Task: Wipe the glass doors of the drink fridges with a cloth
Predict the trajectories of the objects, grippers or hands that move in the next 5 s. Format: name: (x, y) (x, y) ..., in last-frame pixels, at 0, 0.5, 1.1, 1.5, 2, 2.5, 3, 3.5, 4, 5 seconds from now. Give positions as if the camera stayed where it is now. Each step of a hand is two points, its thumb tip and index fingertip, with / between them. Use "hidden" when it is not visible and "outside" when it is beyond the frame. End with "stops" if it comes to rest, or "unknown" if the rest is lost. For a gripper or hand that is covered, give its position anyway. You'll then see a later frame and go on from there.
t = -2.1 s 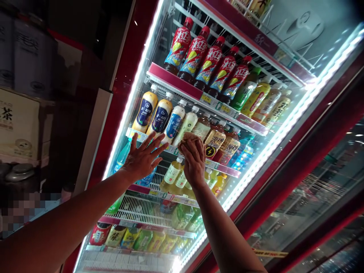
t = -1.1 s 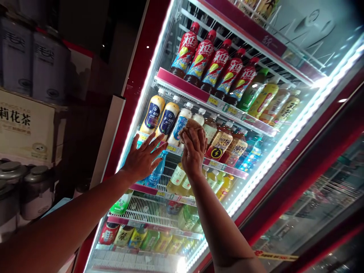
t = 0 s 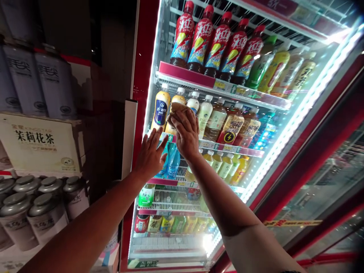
tan cleaning cloth: (180, 112) (159, 124) (174, 116) (178, 122) (196, 139) (213, 147) (247, 145) (270, 148) (276, 152) (259, 164)
left hand: (165, 152)/(170, 136) (163, 160)/(165, 141) (159, 163)/(162, 148) (162, 164)/(160, 147) (173, 161)/(175, 143) (185, 160)/(188, 144) (190, 161)/(188, 144) (196, 162)/(188, 143) (197, 163)/(189, 143) (214, 173)/(219, 159)
right hand: (176, 130)/(169, 121) (162, 137)/(149, 129) (170, 136)/(161, 125) (173, 140)/(166, 129) (193, 151)/(187, 142) (212, 157)/(205, 150) (237, 156)/(237, 148) (259, 157)/(257, 149) (265, 162)/(265, 154) (253, 173)/(255, 166)

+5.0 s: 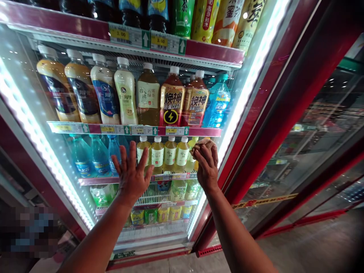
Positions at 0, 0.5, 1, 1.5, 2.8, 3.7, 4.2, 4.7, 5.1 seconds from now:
tan cleaning cloth: (205, 146) (212, 140) (195, 135) (176, 136) (130, 139) (102, 143) (90, 132) (73, 122) (58, 120)
left hand: (150, 165)/(145, 147) (154, 164)/(150, 149) (154, 167)/(148, 151) (145, 169)/(141, 152) (119, 169)/(106, 152) (104, 176)/(93, 159) (96, 177)/(60, 156) (92, 176)/(53, 159) (91, 176)/(55, 159)
right hand: (200, 158)/(196, 149) (202, 152)/(200, 143) (186, 150)/(182, 140) (170, 151)/(163, 140) (135, 152)/(117, 143) (108, 157)/(83, 149) (92, 149)/(75, 139) (77, 145)/(58, 135) (66, 145)/(43, 135)

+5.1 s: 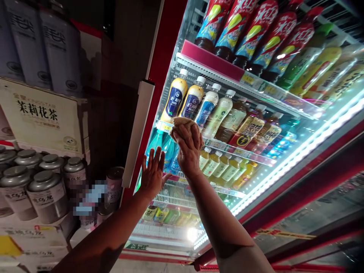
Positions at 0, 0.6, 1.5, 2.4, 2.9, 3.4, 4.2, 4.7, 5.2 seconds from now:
tan cleaning cloth: (186, 126) (162, 136) (163, 149) (204, 149) (220, 148) (223, 157) (244, 159) (241, 169) (245, 174)
left hand: (171, 171)/(164, 152) (163, 172)/(161, 158) (158, 173)/(154, 160) (173, 177)/(165, 159) (178, 177)/(177, 161) (183, 178)/(177, 161) (190, 179)/(190, 164) (189, 178)/(189, 164) (188, 178)/(186, 162)
right hand: (181, 145)/(172, 134) (160, 150)/(152, 140) (161, 163)/(153, 155) (198, 163)/(193, 155) (212, 163)/(212, 155) (217, 169)/(215, 162) (235, 173)/(234, 166) (237, 179)/(235, 174) (242, 184)/(238, 178)

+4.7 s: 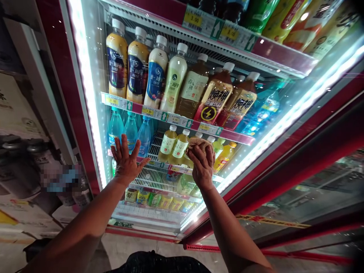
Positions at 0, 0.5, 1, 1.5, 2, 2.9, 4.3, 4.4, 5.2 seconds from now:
tan cleaning cloth: (200, 146) (207, 151) (226, 148) (249, 147) (252, 157) (232, 169) (207, 153) (200, 157) (179, 147)
left hand: (148, 158)/(138, 141) (148, 158)/(139, 140) (148, 158)/(138, 141) (148, 159)/(138, 140) (149, 159)/(139, 140) (148, 159)/(140, 143) (145, 164)/(143, 151) unknown
right hand: (197, 157)/(190, 150) (205, 163)/(197, 156) (217, 160)/(213, 152) (234, 161)/(237, 153) (238, 166)/(244, 158) (225, 175)/(227, 166) (198, 164)/(196, 156) (195, 166)/(192, 157) (175, 159)/(169, 149)

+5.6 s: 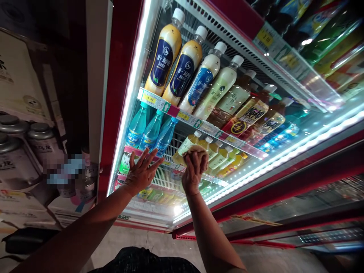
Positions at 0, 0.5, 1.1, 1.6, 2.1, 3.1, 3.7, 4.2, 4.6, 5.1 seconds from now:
tan cleaning cloth: (196, 154) (182, 154) (183, 140) (162, 142) (156, 140) (137, 123) (140, 143) (158, 146) (169, 146) (179, 154)
left hand: (155, 168)/(164, 158) (148, 169)/(157, 158) (141, 170)/(151, 158) (133, 169)/(143, 157) (128, 168)/(138, 156) (126, 170)/(130, 154) (128, 171)/(130, 154) (133, 171)/(131, 153) (141, 170)/(142, 152) (153, 170)/(153, 154)
right hand: (190, 164)/(187, 155) (175, 162)/(170, 154) (171, 153)/(169, 145) (155, 153)/(151, 144) (148, 150)/(143, 141) (125, 140)/(119, 128) (135, 156)/(126, 148) (153, 161)/(145, 153) (163, 162)/(157, 153) (176, 166)/(171, 158)

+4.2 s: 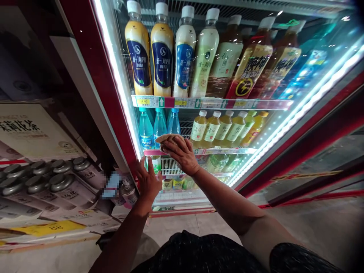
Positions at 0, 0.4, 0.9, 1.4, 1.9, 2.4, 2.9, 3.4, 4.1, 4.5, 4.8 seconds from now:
tan cleaning cloth: (170, 141) (180, 136) (192, 141) (200, 144) (221, 137) (233, 140) (235, 146) (254, 137) (269, 146) (277, 148) (272, 150)
left hand: (158, 170)/(150, 156) (164, 167)/(158, 152) (174, 164)/(168, 149) (181, 158)/(179, 144) (192, 154)/(189, 138) (193, 152)/(188, 138) (194, 153)/(184, 139) (199, 154)/(193, 139) (215, 153)/(214, 141) stops
right hand: (171, 156)/(161, 151) (180, 153)/(171, 147) (193, 152)/(185, 147) (203, 154)/(196, 150) (219, 150)/(213, 145) (231, 151)/(227, 146) (236, 154)/(228, 151) (250, 150)/(243, 144) (261, 153)/(267, 146) (265, 155)/(276, 147) (261, 160)/(267, 152)

